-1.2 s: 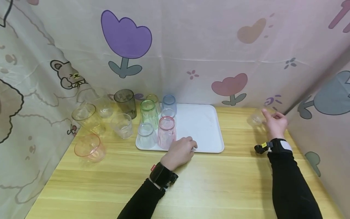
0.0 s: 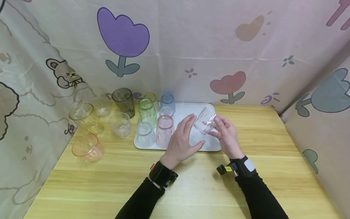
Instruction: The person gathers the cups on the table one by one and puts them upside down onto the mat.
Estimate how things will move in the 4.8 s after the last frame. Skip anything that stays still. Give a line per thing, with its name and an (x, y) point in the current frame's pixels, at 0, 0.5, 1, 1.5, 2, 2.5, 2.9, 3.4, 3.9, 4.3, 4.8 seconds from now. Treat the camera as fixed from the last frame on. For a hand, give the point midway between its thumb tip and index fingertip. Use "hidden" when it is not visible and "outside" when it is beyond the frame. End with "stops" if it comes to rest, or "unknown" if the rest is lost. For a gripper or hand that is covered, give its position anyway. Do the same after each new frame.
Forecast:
small clear glass: (205, 120) (196, 124) (194, 123) (194, 120) (198, 99) (198, 93) hidden hidden hidden hidden hidden
left hand: (203, 130) (200, 128) (199, 125) (196, 120) (200, 96) (203, 93) (198, 101) (194, 100) (192, 99) (192, 99) (202, 93)
right hand: (218, 118) (206, 120) (208, 120) (220, 126) (224, 132) stops

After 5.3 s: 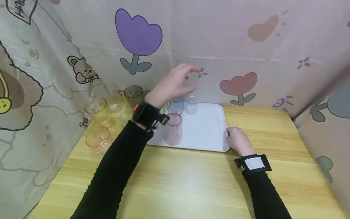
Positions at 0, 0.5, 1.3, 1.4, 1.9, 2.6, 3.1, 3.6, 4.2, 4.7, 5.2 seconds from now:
clear faceted tumbler: (127, 118) (128, 119) (130, 120) (131, 119) (130, 119) (127, 113) (133, 105) (151, 102) (164, 101) (165, 100) (184, 95)
left hand: (199, 78) (149, 92) (127, 119) (127, 120) (130, 121) (127, 114) (127, 107) (147, 105) (160, 100) (161, 98) (152, 97)
right hand: (231, 135) (232, 136) (231, 135) (231, 135) (231, 136) (231, 131) (220, 119) (200, 107) (179, 100) (178, 102) (198, 93)

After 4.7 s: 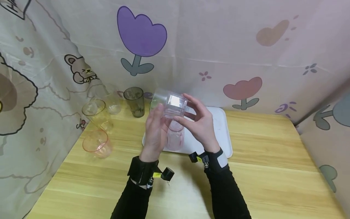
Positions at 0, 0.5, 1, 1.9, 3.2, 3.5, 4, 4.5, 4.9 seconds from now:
clear faceted tumbler: (169, 104) (189, 99) (207, 100) (202, 116) (194, 120) stops
left hand: (165, 102) (155, 100) (144, 112) (147, 127) (148, 128) (148, 128) (144, 118) (132, 102) (129, 99)
right hand: (183, 107) (205, 98) (215, 97) (203, 111) (196, 115) (195, 115) (200, 110) (223, 111) (229, 122)

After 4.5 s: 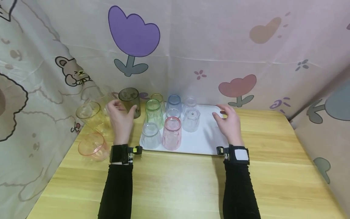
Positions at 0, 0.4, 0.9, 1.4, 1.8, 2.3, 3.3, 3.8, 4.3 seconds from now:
tall dark grey glass: (130, 102) (130, 102) (130, 102) (129, 102) (128, 100) (126, 93) (143, 87) (170, 94) (182, 101)
left hand: (127, 103) (124, 100) (127, 100) (127, 100) (125, 98) (121, 92) (131, 85) (160, 94) (172, 97)
right hand: (219, 109) (225, 120) (229, 127) (230, 130) (230, 130) (228, 121) (215, 102) (201, 104) (197, 107)

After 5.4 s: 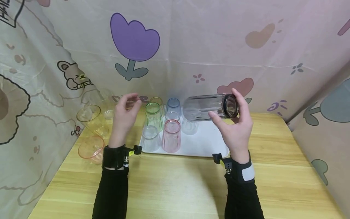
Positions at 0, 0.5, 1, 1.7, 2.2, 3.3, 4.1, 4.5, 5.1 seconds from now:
tall dark grey glass: (211, 108) (209, 119) (203, 129) (194, 136) stops
left hand: (140, 98) (137, 112) (141, 123) (145, 126) (145, 126) (132, 111) (114, 119) (86, 134) (88, 145)
right hand: (225, 102) (216, 110) (205, 121) (196, 128) (193, 130) (212, 111) (226, 126) (227, 132) (231, 136)

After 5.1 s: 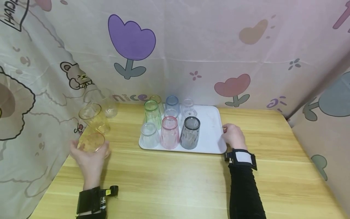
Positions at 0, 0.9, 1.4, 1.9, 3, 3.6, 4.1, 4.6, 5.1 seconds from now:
salmon-red translucent glass: (94, 145) (93, 144) (100, 134) (120, 120) (171, 117) (179, 111) (201, 103) (211, 103) (212, 105)
left hand: (89, 141) (96, 145) (98, 131) (116, 117) (167, 113) (167, 111) (143, 106) (135, 117) (138, 129)
right hand: (228, 132) (228, 133) (225, 121) (219, 108) (182, 121) (190, 115) (213, 105) (218, 103) (216, 103)

